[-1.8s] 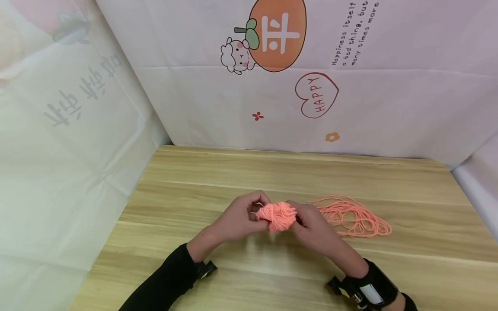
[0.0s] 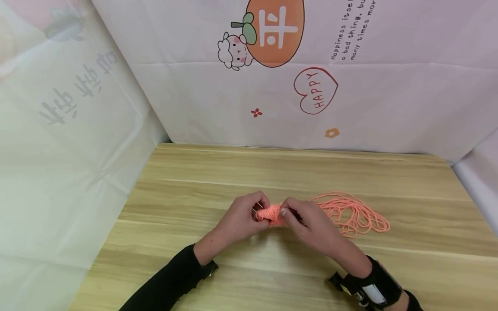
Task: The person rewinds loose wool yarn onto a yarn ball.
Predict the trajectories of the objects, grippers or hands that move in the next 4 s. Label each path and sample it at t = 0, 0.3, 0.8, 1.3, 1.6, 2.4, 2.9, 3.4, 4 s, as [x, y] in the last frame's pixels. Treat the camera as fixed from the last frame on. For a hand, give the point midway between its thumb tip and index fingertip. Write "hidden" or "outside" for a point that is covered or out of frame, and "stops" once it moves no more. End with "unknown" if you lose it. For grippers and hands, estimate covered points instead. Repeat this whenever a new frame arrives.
coral-pink yarn ball: [273, 215] [276, 220] [283, 229] [280, 218] [277, 208] [272, 199] [274, 199] [277, 200] [272, 206]
left hand: [274, 217] [274, 221] [280, 227] [277, 219] [274, 211] [271, 205] [274, 208] stops

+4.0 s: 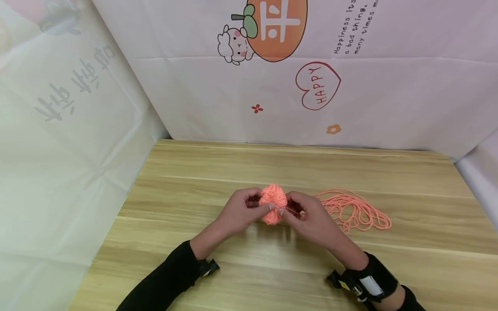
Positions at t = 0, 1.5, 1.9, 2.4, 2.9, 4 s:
coral-pink yarn ball: [273, 204] [273, 219] [278, 232] [285, 231] [277, 203] [271, 205]
left hand: [278, 204] [279, 219] [284, 230] [285, 231] [277, 205] [274, 206]

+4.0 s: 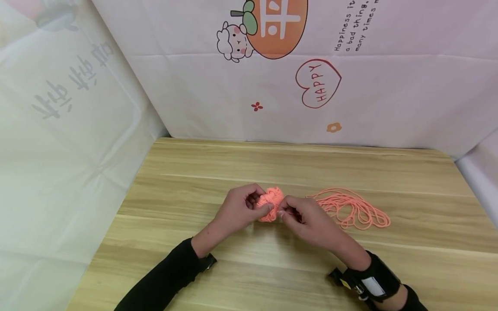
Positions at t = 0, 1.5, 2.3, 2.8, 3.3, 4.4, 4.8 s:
coral-pink yarn ball: [270, 204] [283, 223] [274, 202] [273, 201] [275, 202] [268, 196] [262, 191]
left hand: [274, 205] [282, 222] [275, 202] [275, 202] [282, 205] [272, 196] [266, 193]
right hand: [284, 216] [291, 206] [288, 208] [287, 212] [286, 210] [287, 207] [283, 213]

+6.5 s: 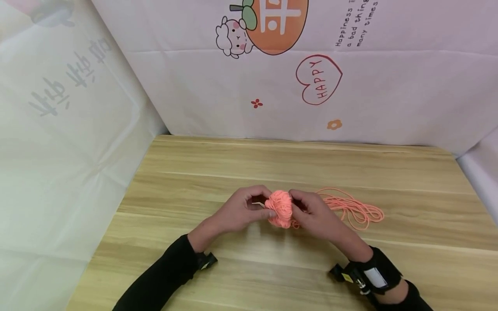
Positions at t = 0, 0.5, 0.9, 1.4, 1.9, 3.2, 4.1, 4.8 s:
coral-pink yarn ball: [280, 209] [272, 197] [265, 192] [270, 204] [274, 221] [274, 201] [272, 212] [281, 232]
left hand: [281, 211] [273, 199] [266, 193] [271, 205] [278, 221] [275, 199] [275, 210] [284, 227]

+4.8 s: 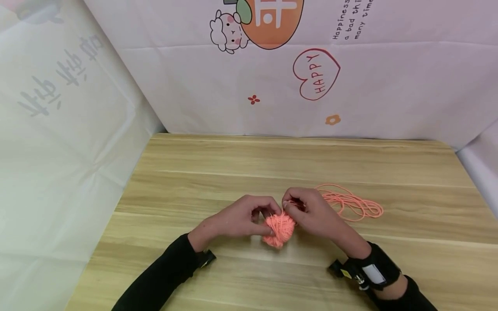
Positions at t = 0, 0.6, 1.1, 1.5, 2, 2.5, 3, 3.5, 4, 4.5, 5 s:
coral-pink yarn ball: [279, 230] [275, 208] [267, 196] [264, 197] [270, 218] [275, 230] [273, 209] [269, 202] [273, 206] [272, 211] [269, 208]
left hand: [282, 225] [277, 204] [268, 193] [265, 195] [274, 214] [277, 224] [272, 207] [269, 199] [276, 202] [279, 212] [277, 206]
right hand: [289, 207] [284, 205] [287, 211] [286, 212] [288, 209] [290, 205] [283, 209] [285, 210] [280, 212] [285, 216] [287, 215]

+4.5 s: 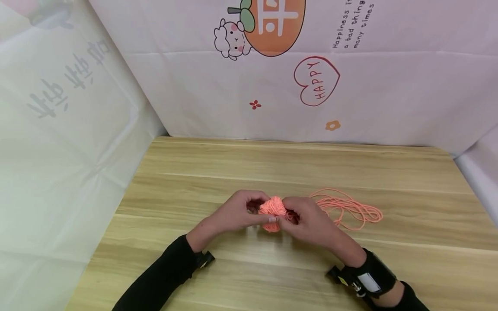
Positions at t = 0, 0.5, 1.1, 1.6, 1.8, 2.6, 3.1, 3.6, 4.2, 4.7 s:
coral-pink yarn ball: [272, 213] [270, 210] [269, 205] [265, 197] [262, 194] [268, 216] [273, 232] [277, 227] [272, 210] [263, 195]
left hand: [280, 214] [277, 209] [276, 203] [270, 194] [268, 192] [276, 214] [282, 231] [282, 226] [274, 208] [265, 195]
right hand: [285, 219] [287, 218] [288, 211] [284, 215] [284, 216] [287, 218] [289, 211] [289, 210] [289, 213] [286, 215]

